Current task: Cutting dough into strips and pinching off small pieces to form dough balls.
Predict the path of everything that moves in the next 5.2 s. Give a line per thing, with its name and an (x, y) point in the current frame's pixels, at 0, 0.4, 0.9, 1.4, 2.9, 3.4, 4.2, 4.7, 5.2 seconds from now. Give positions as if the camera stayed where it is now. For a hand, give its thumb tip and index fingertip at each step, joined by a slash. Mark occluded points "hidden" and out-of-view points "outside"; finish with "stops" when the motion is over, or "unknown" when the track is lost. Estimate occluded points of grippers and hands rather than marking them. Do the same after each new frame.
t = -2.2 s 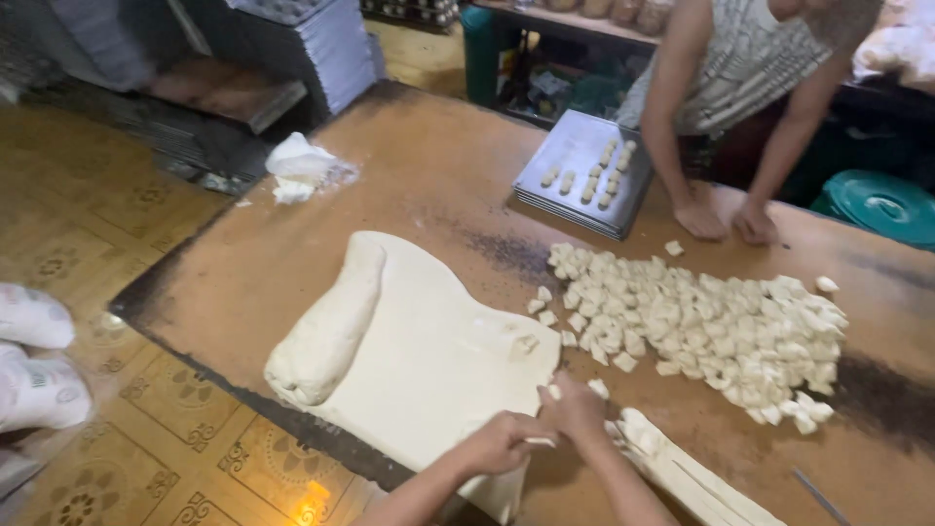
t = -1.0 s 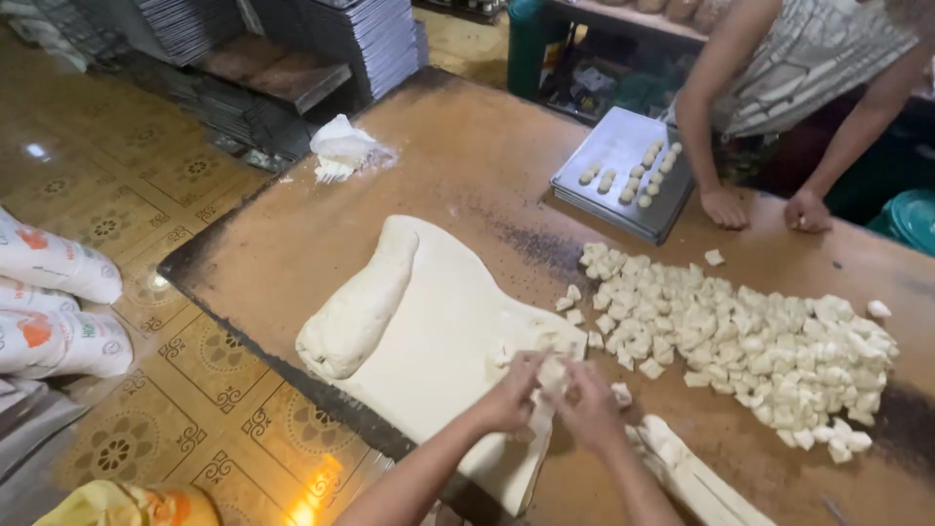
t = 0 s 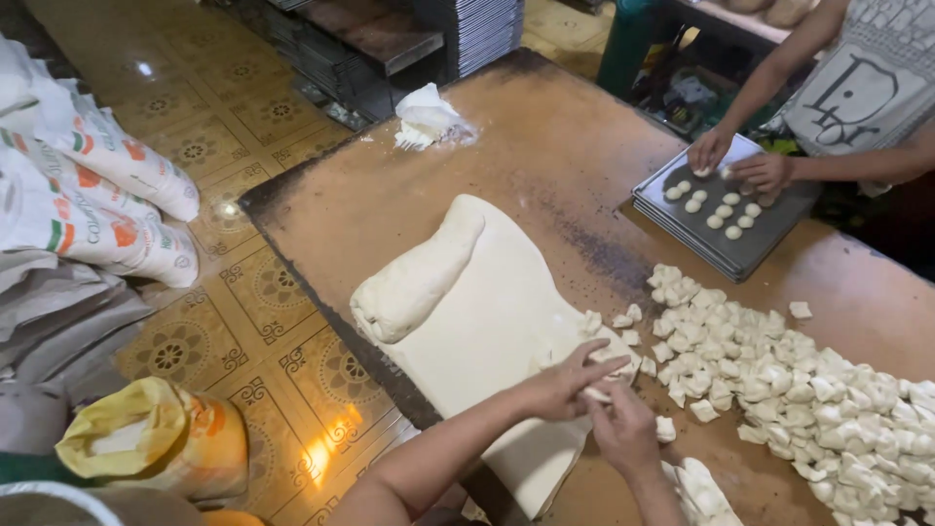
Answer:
short dough strip: (598, 396) (609, 439) (608, 408) (591, 392) (596, 438) (571, 399) hidden hidden hidden
long dough strip: (698, 497) (698, 497) (698, 497) (698, 497) (698, 497) (698, 497) (698, 497) (698, 497) outside
long dough strip: (711, 491) (711, 491) (711, 491) (711, 491) (711, 491) (711, 491) (711, 491) (711, 491) outside
left hand: (589, 407)/(629, 362) (614, 441)/(632, 445) (599, 417)/(593, 414) (591, 405)/(608, 388) (594, 442)/(614, 426) (563, 378)/(565, 393) (609, 322)/(605, 315) (685, 475)/(686, 441) (688, 477)/(660, 460)
right hand: (587, 401)/(590, 391) (615, 405)/(647, 402) (617, 386)/(623, 401) (589, 399)/(596, 379) (586, 436)/(590, 430) (586, 422)/(618, 385) (642, 423)/(662, 408) (659, 409)/(657, 397) outside

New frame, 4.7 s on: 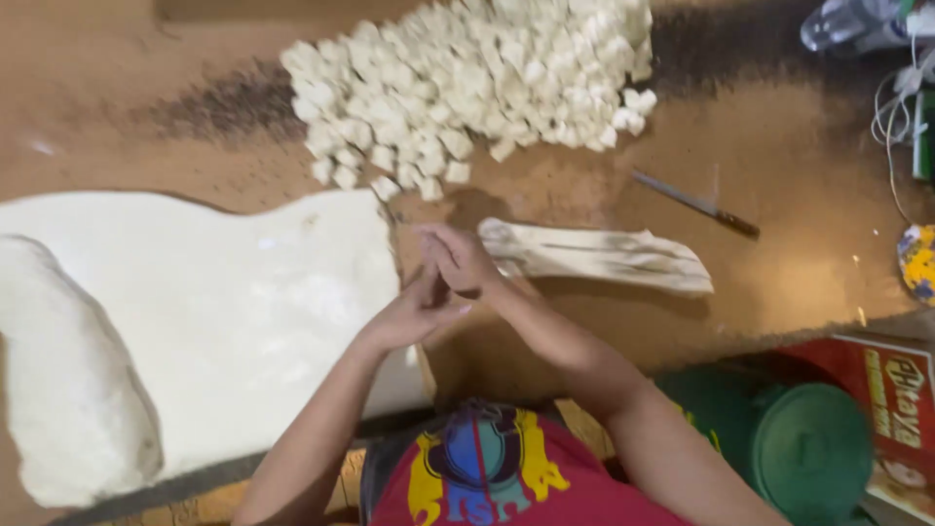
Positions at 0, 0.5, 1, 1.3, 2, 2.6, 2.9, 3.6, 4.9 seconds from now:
long dough strip: (596, 267) (581, 283) (705, 342) (453, 334) (390, 366) (383, 454) (356, 412) (356, 421) (369, 398)
long dough strip: (596, 253) (590, 266) (628, 280) (606, 329) stops
long dough strip: (598, 240) (592, 250) (631, 265) (608, 313) stops
left hand: (484, 303)/(465, 249) (495, 244)/(470, 248) (684, 368)/(668, 315) (309, 347)/(280, 317) (442, 392)/(404, 332) (464, 363)/(455, 325) (467, 338)/(469, 325) (450, 315)/(434, 301) (472, 341)/(475, 331)
right hand: (427, 239)/(416, 229) (677, 261)/(689, 256) (625, 249)/(633, 232) (605, 285)/(620, 286) (457, 307)/(477, 303) (441, 370)/(445, 337) (435, 344)/(434, 322) (455, 331)/(436, 319) (493, 295)/(449, 237)

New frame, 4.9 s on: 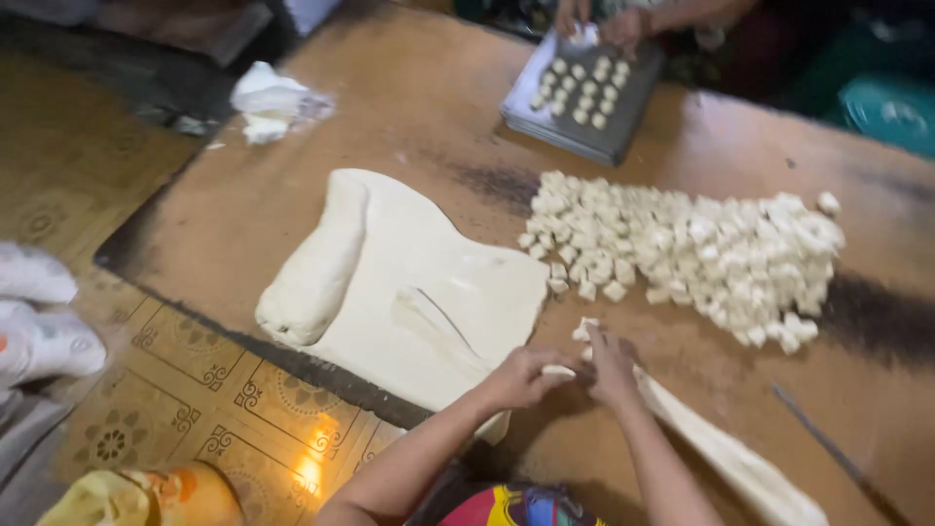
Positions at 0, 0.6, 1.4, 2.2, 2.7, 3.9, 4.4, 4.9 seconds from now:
long dough strip: (479, 368) (483, 365) (466, 347) (477, 361) (467, 353) (449, 337) (456, 339) (447, 332)
left hand: (575, 376)/(582, 370) (570, 385)/(560, 387) (530, 366)/(552, 319) (532, 390)/(577, 401) (544, 348)/(559, 354) (543, 333)/(552, 310) (531, 350)/(551, 306) (514, 359)/(526, 321)
right hand: (595, 391)/(587, 324) (574, 341)/(591, 356) (549, 347)/(561, 327) (565, 338)/(579, 349) (547, 335)/(552, 331) (534, 330)/(536, 317) (531, 347)/(529, 336) (523, 350)/(538, 325)

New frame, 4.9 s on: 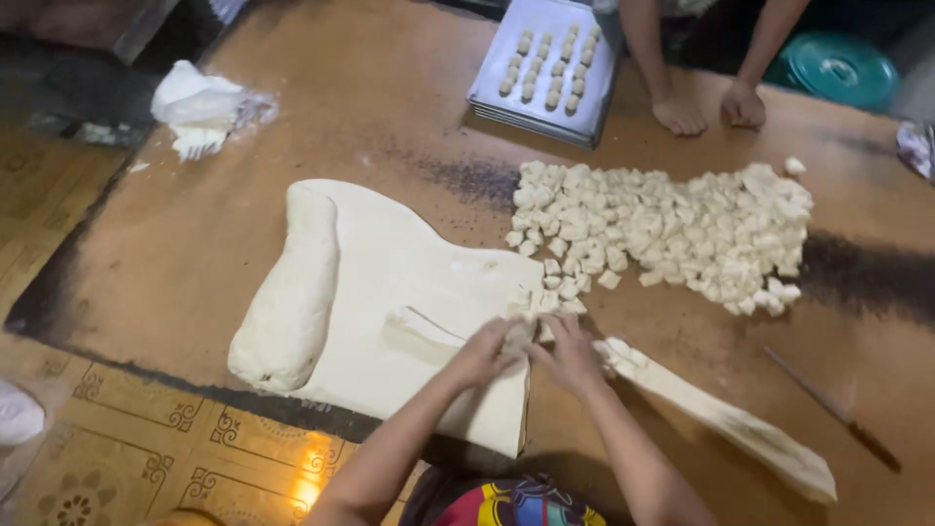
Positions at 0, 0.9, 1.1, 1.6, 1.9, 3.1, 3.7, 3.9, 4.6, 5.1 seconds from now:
long dough strip: (446, 342) (459, 335) (508, 344) (546, 329) (497, 342) (560, 346) (558, 345) (572, 401) (563, 378) (566, 378)
left hand: (520, 359)/(527, 318) (525, 338)/(537, 319) (557, 358)/(558, 354) (531, 345)/(549, 316) (522, 363)/(533, 356) (564, 355)/(579, 339) (564, 354)/(585, 337) (579, 404)/(593, 402) (577, 383)/(593, 373) (558, 384)/(541, 397)
right hand: (527, 347)/(538, 318) (525, 345)/(534, 324) (584, 342)/(591, 344) (550, 344)/(549, 335) (551, 345)/(574, 334) (541, 352)/(555, 338) (542, 354)/(551, 337) (579, 342)/(590, 337) (555, 345)/(573, 334) (567, 340)/(584, 348)

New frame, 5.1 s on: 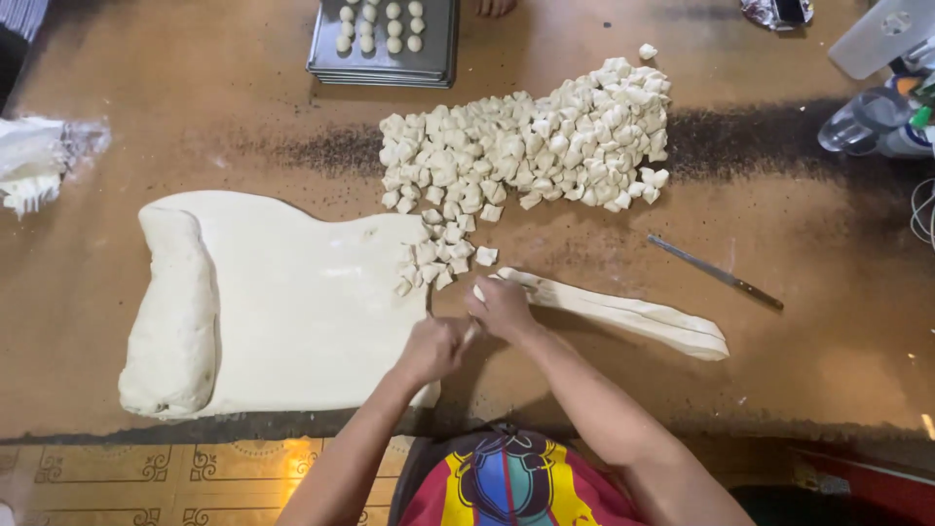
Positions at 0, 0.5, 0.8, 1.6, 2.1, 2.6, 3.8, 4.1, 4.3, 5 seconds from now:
long dough strip: (617, 314) (617, 314) (617, 314) (617, 314) (606, 307) (591, 318) (548, 336) (573, 331) (532, 312) (508, 366)
long dough strip: (619, 304) (619, 304) (619, 304) (619, 304) (608, 292) (601, 301) (622, 307) (603, 319) (592, 321) (666, 266)
pile of small dough pieces: (529, 146) (529, 146) (529, 146) (484, 104) (557, 148) stops
left hand: (466, 338)/(452, 355) (474, 329)/(470, 341) (478, 331)/(482, 331) (430, 167)/(422, 114) (453, 214)/(430, 193) (509, 303)/(489, 271) (512, 381)/(504, 377) (476, 376)/(487, 367) (426, 378)/(437, 370) (641, 373)/(647, 364)
right hand: (460, 294)/(480, 296) (448, 317)/(456, 313) (465, 288)/(474, 260) (476, 154)/(496, 90) (498, 298)/(501, 275) (694, 327)/(701, 321) (550, 296)/(552, 292) (507, 333)/(517, 320) (560, 271)/(562, 269) (651, 339)/(648, 329)

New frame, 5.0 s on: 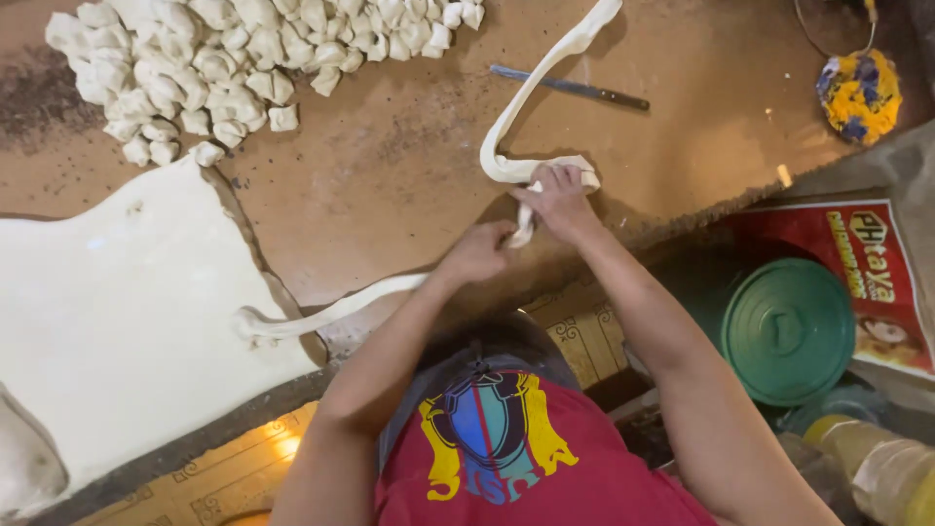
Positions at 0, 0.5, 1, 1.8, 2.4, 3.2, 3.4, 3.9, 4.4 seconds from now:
long dough strip: (394, 285) (357, 278) (393, 286) (237, 344) (292, 340) (303, 305) (331, 305) (308, 310) (291, 309)
left hand: (516, 248)/(522, 233) (341, 321)/(340, 273) (405, 275)/(388, 241) (314, 245)/(254, 209) (361, 255)/(366, 246) (386, 264)/(382, 271) (350, 254)/(335, 205) (402, 257)/(409, 253) (376, 244)/(371, 259)
right hand: (522, 202)/(516, 192) (434, 265)/(440, 240) (451, 230)/(478, 228) (220, 293)/(194, 233) (330, 281)/(329, 250) (361, 213)/(387, 206) (354, 241)/(350, 198) (370, 203)/(388, 181) (354, 203)/(374, 200)

